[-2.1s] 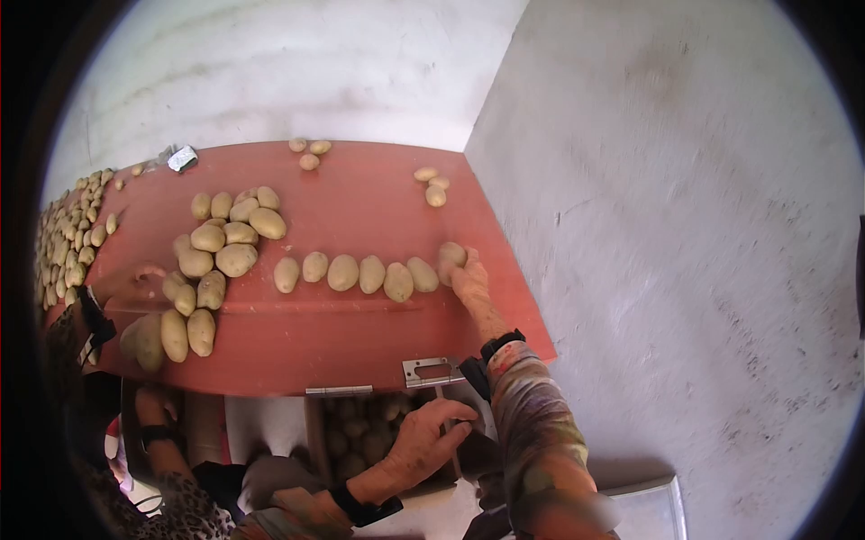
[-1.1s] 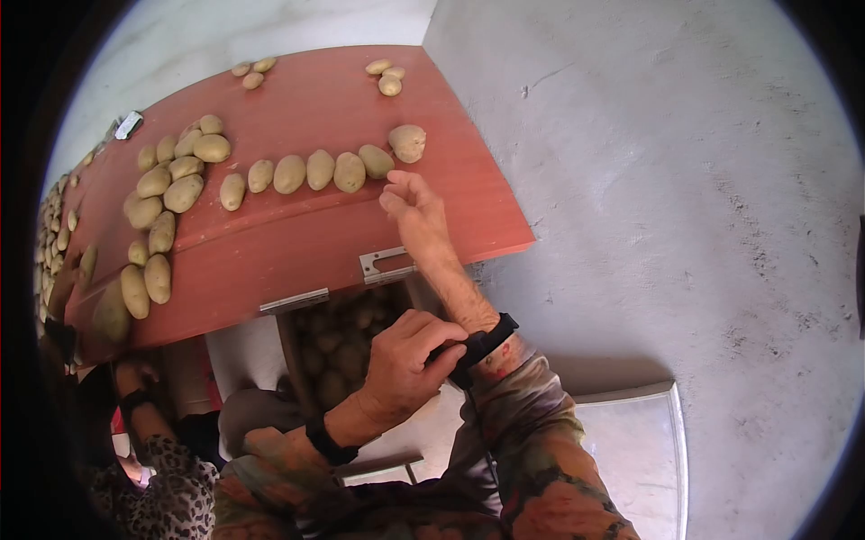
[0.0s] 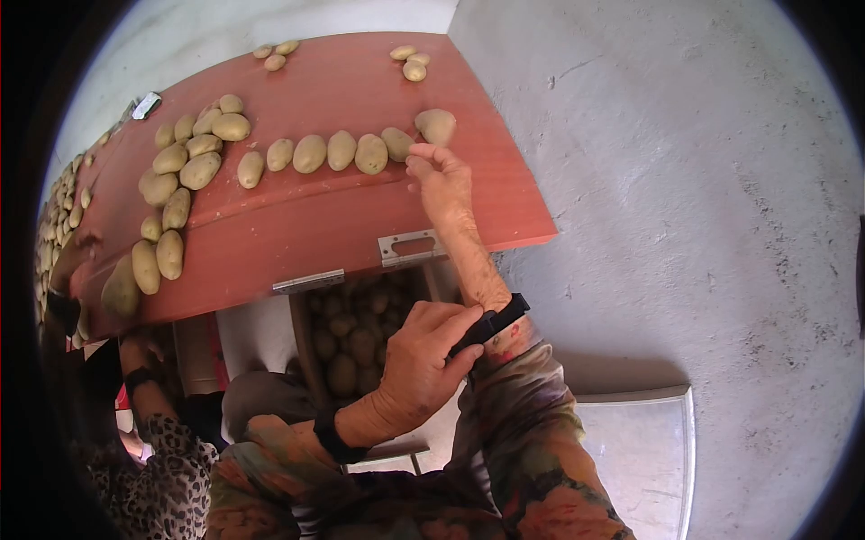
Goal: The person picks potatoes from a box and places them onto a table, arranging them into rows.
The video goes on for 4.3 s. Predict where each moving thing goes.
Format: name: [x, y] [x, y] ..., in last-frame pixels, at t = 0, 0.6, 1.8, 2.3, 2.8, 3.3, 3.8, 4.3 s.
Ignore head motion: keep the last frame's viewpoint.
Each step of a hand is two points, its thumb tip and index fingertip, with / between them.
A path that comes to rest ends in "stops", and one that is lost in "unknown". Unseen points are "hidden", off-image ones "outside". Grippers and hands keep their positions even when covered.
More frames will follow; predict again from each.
left hand: [474, 348]/[479, 312] [475, 333]/[462, 322] [467, 328]/[460, 326] [459, 326]/[453, 323] [460, 332]/[454, 329] [451, 311]/[455, 289] [340, 219]/[345, 207] [309, 204]/[314, 191]
right hand: [412, 159]/[410, 153] [388, 170]/[388, 168] [402, 141]/[392, 138] [343, 176]/[342, 171] [351, 177]/[349, 172] [393, 91]/[382, 84] [381, 114]/[365, 111] [389, 364]/[394, 358]

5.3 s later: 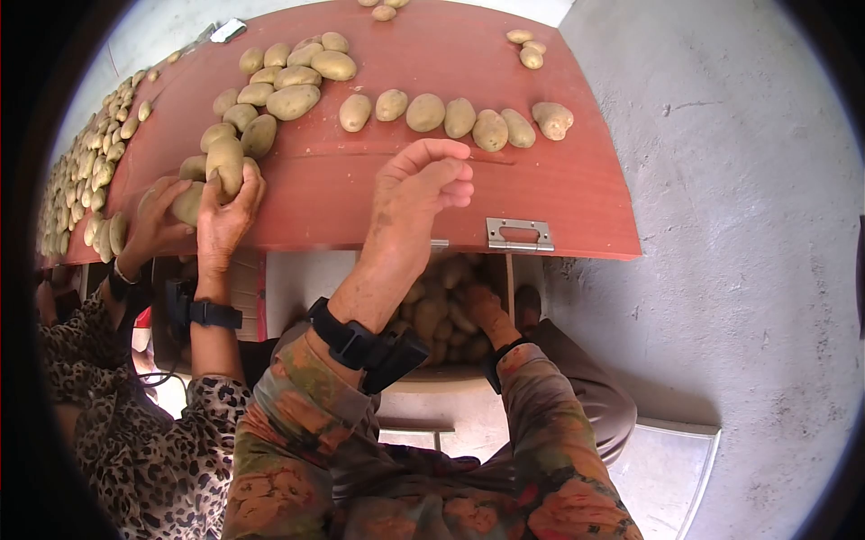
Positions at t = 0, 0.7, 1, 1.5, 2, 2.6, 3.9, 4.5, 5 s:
tapered yellow potato: hidden hidden hidden hidden hidden [510, 338] [543, 182] [558, 139] [551, 140]
oblong dusty potato: hidden hidden hidden hidden hidden [464, 312] [477, 217] [497, 231] [502, 233]
right hand: [455, 298]/[460, 286] [457, 313]/[464, 289] [455, 312]/[462, 289] [455, 318]/[462, 303] [453, 330]/[460, 322] [468, 340]/[452, 286] [536, 198]/[546, 178] [549, 149]/[567, 134] [547, 149]/[569, 124]

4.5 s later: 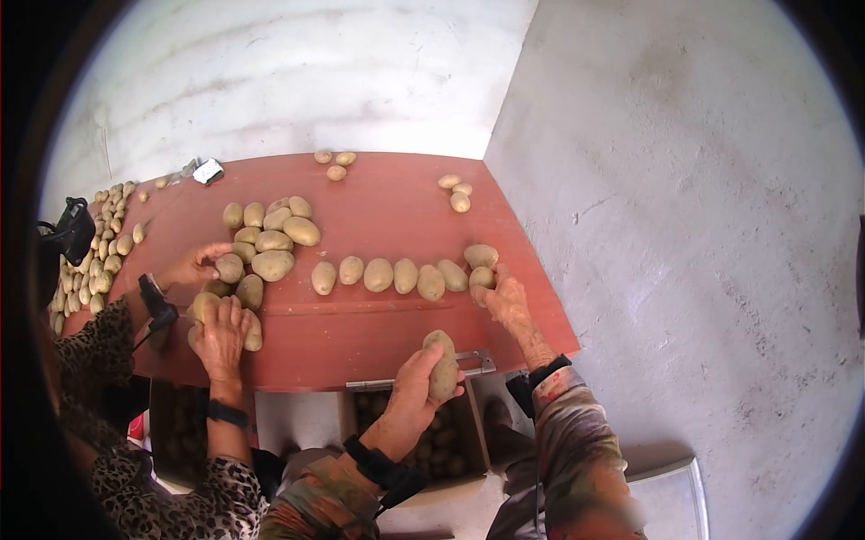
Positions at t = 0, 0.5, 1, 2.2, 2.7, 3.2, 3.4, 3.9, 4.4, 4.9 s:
oblong dusty potato: [441, 364] [445, 366] [440, 361] [511, 281] stops
left hand: [436, 345]/[448, 351] [440, 347]/[452, 351] [431, 345]/[446, 347] [410, 325]/[419, 322] [406, 325]/[420, 321] [409, 325]/[421, 321] [448, 355]/[459, 356] [456, 455]/[452, 443] [401, 438]/[392, 417] [409, 451]/[406, 425]
right hand: [475, 290]/[490, 272] [477, 288]/[492, 262] [487, 289]/[501, 263] [507, 290]/[519, 273] [499, 290]/[513, 265] [468, 334]/[466, 313] [461, 356]/[459, 339] [523, 329]/[518, 329] [551, 328]/[543, 335] [553, 325]/[551, 327]

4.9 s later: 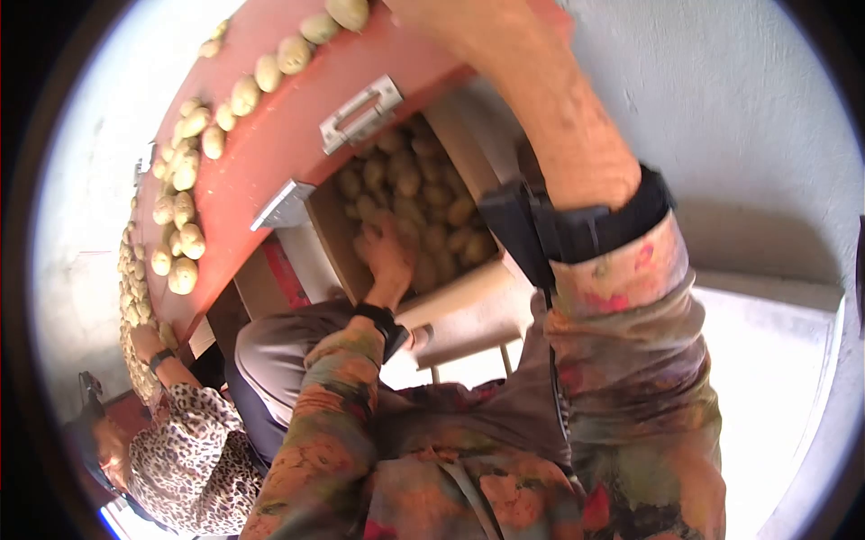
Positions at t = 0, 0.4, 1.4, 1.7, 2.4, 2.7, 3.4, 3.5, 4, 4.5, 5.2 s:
pale oval potato: hidden hidden [447, 179] [406, 122] outside outside hidden hidden hidden outside outside
left hand: [407, 253]/[391, 220] [425, 246]/[409, 219] [434, 160]/[447, 145] [376, 103]/[395, 82] outside outside outside outside outside outside [406, 196]/[393, 182]
right hand: outside outside [401, 61]/[417, 42] [417, 43]/[436, 25] [413, 64]/[426, 47] [413, 74]/[429, 55] [432, 90]/[441, 71] [430, 92]/[439, 73] [426, 95]/[443, 83] [405, 92]/[415, 77] [381, 103]/[390, 87]

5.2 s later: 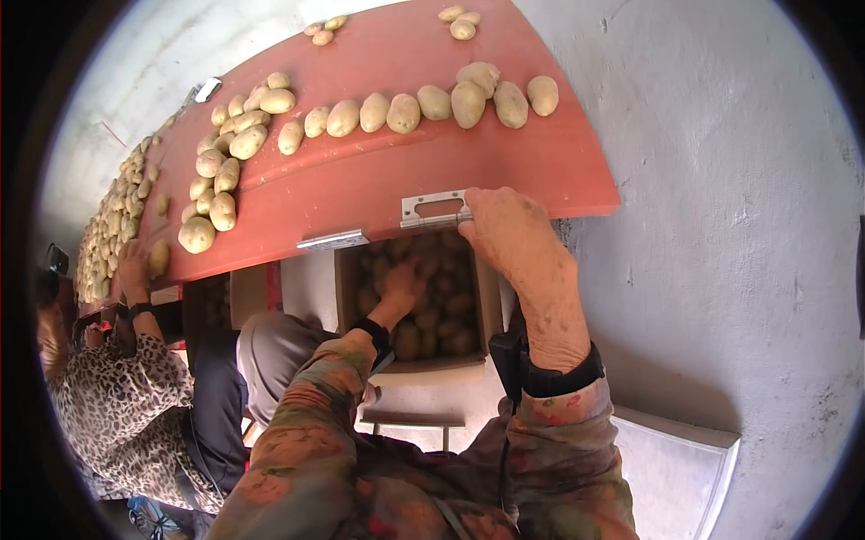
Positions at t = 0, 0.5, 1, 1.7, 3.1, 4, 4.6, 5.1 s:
speckled oval potato: hidden hidden hidden [461, 292] [520, 152] [593, 130] stops
left hand: [426, 278]/[419, 260] [430, 279]/[441, 250] [446, 282]/[451, 265] [475, 307]/[473, 284] [517, 189]/[517, 149] [548, 162]/[550, 134] [540, 215]/[542, 185] [431, 261]/[433, 253]
right hand: [472, 224]/[484, 214] [468, 223]/[478, 208] [464, 225]/[477, 212] [465, 227]/[476, 213] [450, 152]/[469, 128] [458, 164]/[469, 167] [497, 149]/[503, 156] [492, 146]/[496, 151]

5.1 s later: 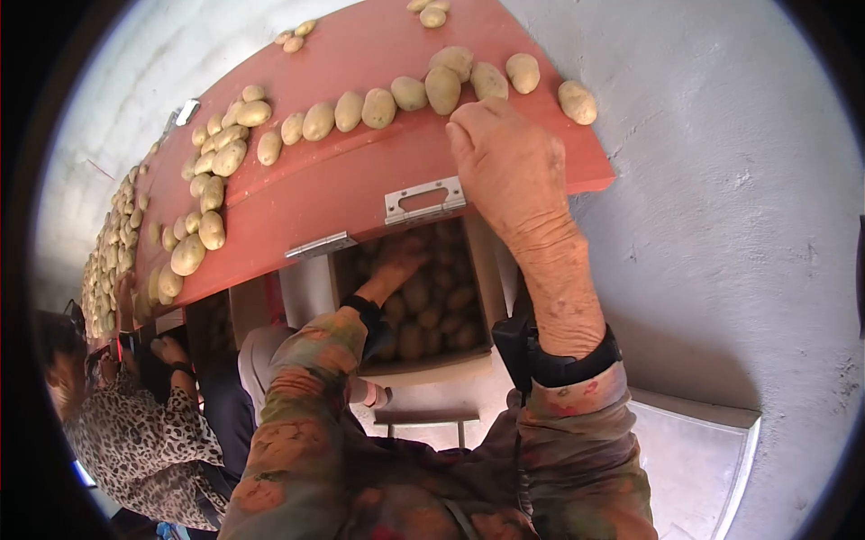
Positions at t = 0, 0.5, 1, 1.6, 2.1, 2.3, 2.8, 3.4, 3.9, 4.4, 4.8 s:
large long potato: hidden hidden hidden [460, 301] [462, 211] [464, 141] [553, 117] [541, 120] [541, 120] [541, 120] hidden
left hand: [427, 256]/[428, 246] [433, 296]/[418, 275] [438, 307]/[433, 275] [464, 297]/[479, 272] [453, 192]/[459, 149] [447, 133]/[457, 110] [514, 117]/[501, 95] [459, 256]/[470, 243] [403, 261]/[404, 254] [399, 293]/[396, 289] [398, 319]/[399, 291]
right hand: [465, 128]/[471, 133] [457, 153]/[463, 154] [434, 168]/[444, 174] [443, 181]/[451, 181] [450, 146]/[483, 136] [448, 142]/[478, 111] [512, 160]/[537, 122] [500, 170]/[521, 141] [476, 169]/[487, 145] [473, 176]/[488, 164] [461, 170]/[470, 158]

